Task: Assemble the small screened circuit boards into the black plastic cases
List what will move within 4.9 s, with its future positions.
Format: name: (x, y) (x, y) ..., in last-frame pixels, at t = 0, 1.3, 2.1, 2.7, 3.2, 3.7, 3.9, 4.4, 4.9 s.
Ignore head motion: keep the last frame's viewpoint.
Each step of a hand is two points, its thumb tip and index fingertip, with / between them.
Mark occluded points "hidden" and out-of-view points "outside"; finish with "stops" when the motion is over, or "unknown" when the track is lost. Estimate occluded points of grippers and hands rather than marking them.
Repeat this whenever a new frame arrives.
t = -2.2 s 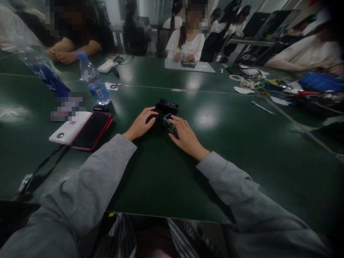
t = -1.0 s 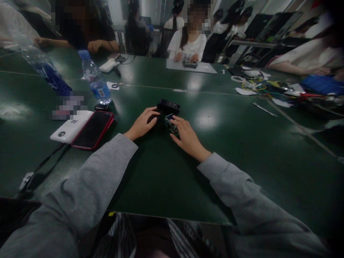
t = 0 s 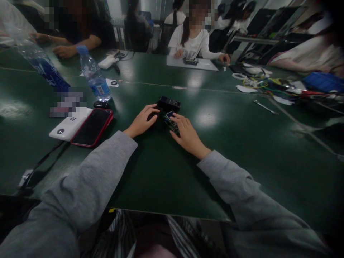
small green circuit board with screen: (171, 121) (171, 120) (172, 121) (177, 119) (199, 117) stops
black plastic case: (169, 104) (169, 104) (169, 104) (169, 104) (169, 104) (169, 107) (168, 106) (167, 106) (172, 112)
left hand: (157, 116)/(160, 113) (157, 116)/(160, 113) (156, 116)/(160, 112) (152, 111)/(157, 111) stops
right hand: (173, 131)/(169, 118) (172, 131)/(169, 115) (172, 130)/(169, 117) (178, 128)/(175, 116) (178, 124)/(179, 109) (176, 119)/(174, 111) (173, 121)/(173, 112) (171, 123)/(169, 115) (175, 120)/(173, 112)

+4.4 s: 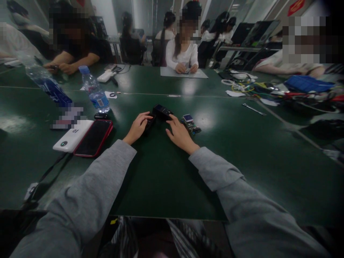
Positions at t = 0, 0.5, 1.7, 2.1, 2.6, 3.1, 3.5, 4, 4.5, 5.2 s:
black plastic case: (163, 114) (167, 120) (160, 121) (166, 121) (162, 127) stops
right hand: (168, 130)/(165, 122) (170, 127)/(168, 120) (164, 130)/(162, 119) (166, 128)/(169, 119) (168, 126)/(166, 120) (172, 123)/(168, 121) (173, 123)/(170, 119) stops

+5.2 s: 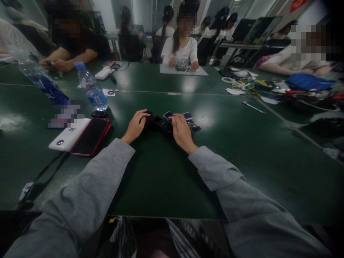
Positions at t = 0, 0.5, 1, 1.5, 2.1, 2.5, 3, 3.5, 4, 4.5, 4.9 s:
small green circuit board with screen: (169, 118) (173, 121) (260, 148) (311, 153) (311, 153) (311, 153) (311, 153) hidden hidden hidden hidden
black plastic case: (161, 125) (161, 125) (161, 125) (161, 125) (166, 138) (326, 148) (262, 143) (215, 139) (177, 136) (163, 102) (163, 102)
right hand: (174, 120)/(169, 118) (177, 126)/(172, 122) (257, 159)/(261, 145) (269, 147)/(273, 134) (166, 146)/(163, 131) (296, 153)/(331, 144) unknown

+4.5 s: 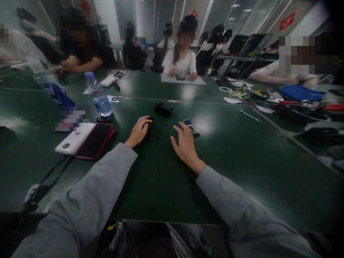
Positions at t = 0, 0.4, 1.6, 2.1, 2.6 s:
small green circuit board with screen: (190, 128) (187, 128) (330, 170) stops
black plastic case: (149, 128) (149, 128) (149, 128) (163, 135) (181, 147)
left hand: (147, 123)/(151, 122) (146, 123)/(151, 122) (147, 123)/(151, 122) (163, 133)/(164, 125) (179, 160)/(179, 140)
right hand: (173, 137)/(174, 126) (186, 131)/(190, 122) unknown

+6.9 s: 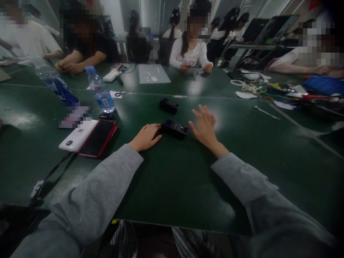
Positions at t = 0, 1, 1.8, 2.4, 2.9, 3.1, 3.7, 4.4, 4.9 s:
black plastic case: (169, 105) (169, 105) (169, 105) (168, 105) (174, 109) (179, 116) (181, 120) stops
right hand: (190, 123)/(192, 112) (180, 121)/(178, 116) (177, 126)/(173, 121) (174, 120)/(173, 106) (178, 123)/(177, 114) (184, 134)/(180, 123) (187, 134)/(182, 129) stops

